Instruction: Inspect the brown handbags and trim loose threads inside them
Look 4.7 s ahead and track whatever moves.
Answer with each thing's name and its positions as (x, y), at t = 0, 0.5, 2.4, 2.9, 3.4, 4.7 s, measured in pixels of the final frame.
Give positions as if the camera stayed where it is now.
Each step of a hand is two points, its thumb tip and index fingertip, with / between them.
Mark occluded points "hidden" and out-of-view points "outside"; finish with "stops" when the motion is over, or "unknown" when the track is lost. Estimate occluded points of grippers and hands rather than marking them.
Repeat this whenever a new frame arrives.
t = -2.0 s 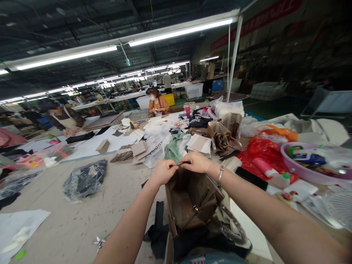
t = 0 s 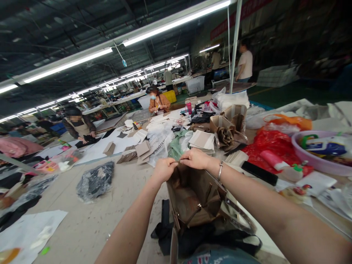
brown handbag: (195, 198) (191, 198) (183, 181) (185, 200) (185, 202) (186, 178)
left hand: (177, 164)/(176, 168) (175, 171)/(174, 172) (180, 165)/(182, 166) (176, 166)/(183, 166) (178, 166)/(184, 165) (180, 169)/(186, 168)

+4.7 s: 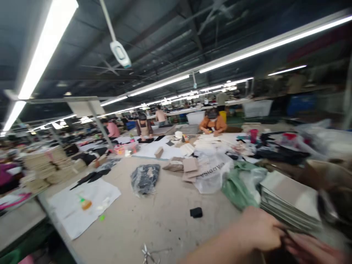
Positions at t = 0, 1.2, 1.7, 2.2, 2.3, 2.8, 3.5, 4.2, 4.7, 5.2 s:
brown handbag: (286, 255) (283, 228) (281, 231) (282, 255) outside outside outside outside outside outside
left hand: (272, 231)/(281, 234) (276, 235)/(278, 234) (272, 232)/(270, 231) (271, 229)/(266, 231) (268, 223)/(265, 227) (267, 217)/(270, 224) (268, 216)/(272, 219) (267, 213)/(268, 219) (259, 219)/(249, 204) (253, 212)/(250, 213)

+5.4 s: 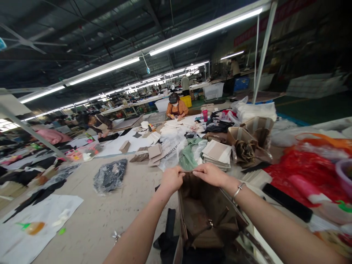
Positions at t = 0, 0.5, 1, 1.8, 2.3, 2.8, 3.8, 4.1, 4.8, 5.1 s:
brown handbag: (208, 214) (205, 213) (202, 215) (203, 211) (203, 215) (200, 213) (202, 209) (203, 209) (200, 212) (200, 213)
left hand: (182, 174)/(182, 174) (182, 174)/(180, 176) (186, 181)/(186, 170) (186, 167)/(186, 168) (189, 173)/(193, 175) (188, 176)/(190, 177) (189, 172)/(193, 170) (189, 171)/(192, 169) (187, 173)/(189, 170) (186, 174)/(189, 171)
right hand: (195, 171)/(195, 177) (191, 170)/(189, 173) (192, 171)/(188, 173) (197, 196)/(192, 186) (190, 181)/(195, 180) (192, 178)/(191, 179) (192, 180)/(191, 178) (194, 180)/(191, 178) (191, 183)/(192, 177) (191, 175)/(187, 171)

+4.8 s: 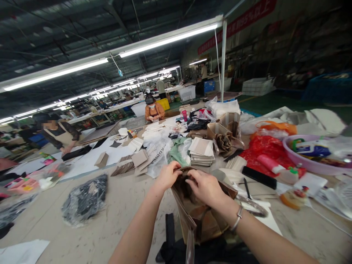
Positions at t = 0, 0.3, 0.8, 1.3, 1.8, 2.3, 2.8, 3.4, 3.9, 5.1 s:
right hand: (187, 182)/(187, 176) (186, 174)/(181, 171) (186, 172)/(184, 173) (187, 173)/(186, 174) (187, 174)/(181, 172) (185, 170)/(186, 173) (187, 170)/(187, 166) (186, 169)/(184, 167) (186, 167)/(184, 166) (186, 166)/(184, 163)

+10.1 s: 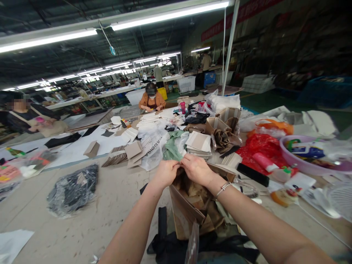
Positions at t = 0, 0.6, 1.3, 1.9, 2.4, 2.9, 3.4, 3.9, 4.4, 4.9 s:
left hand: (179, 166)/(180, 170) (178, 165)/(181, 169) (178, 166)/(181, 169) (178, 164)/(181, 167) (179, 165)/(179, 167) (177, 163)/(177, 167) (177, 162)/(177, 165) (177, 167)/(177, 157) (174, 163)/(173, 167) (174, 166)/(173, 167)
right hand: (183, 165)/(183, 167) (186, 166)/(183, 162) (185, 162)/(185, 163) (187, 163)/(183, 158) (186, 162)/(185, 161) (181, 160)/(181, 160) (181, 159)/(179, 157) (180, 162)/(180, 162) (182, 166)/(177, 151) (180, 160)/(179, 160)

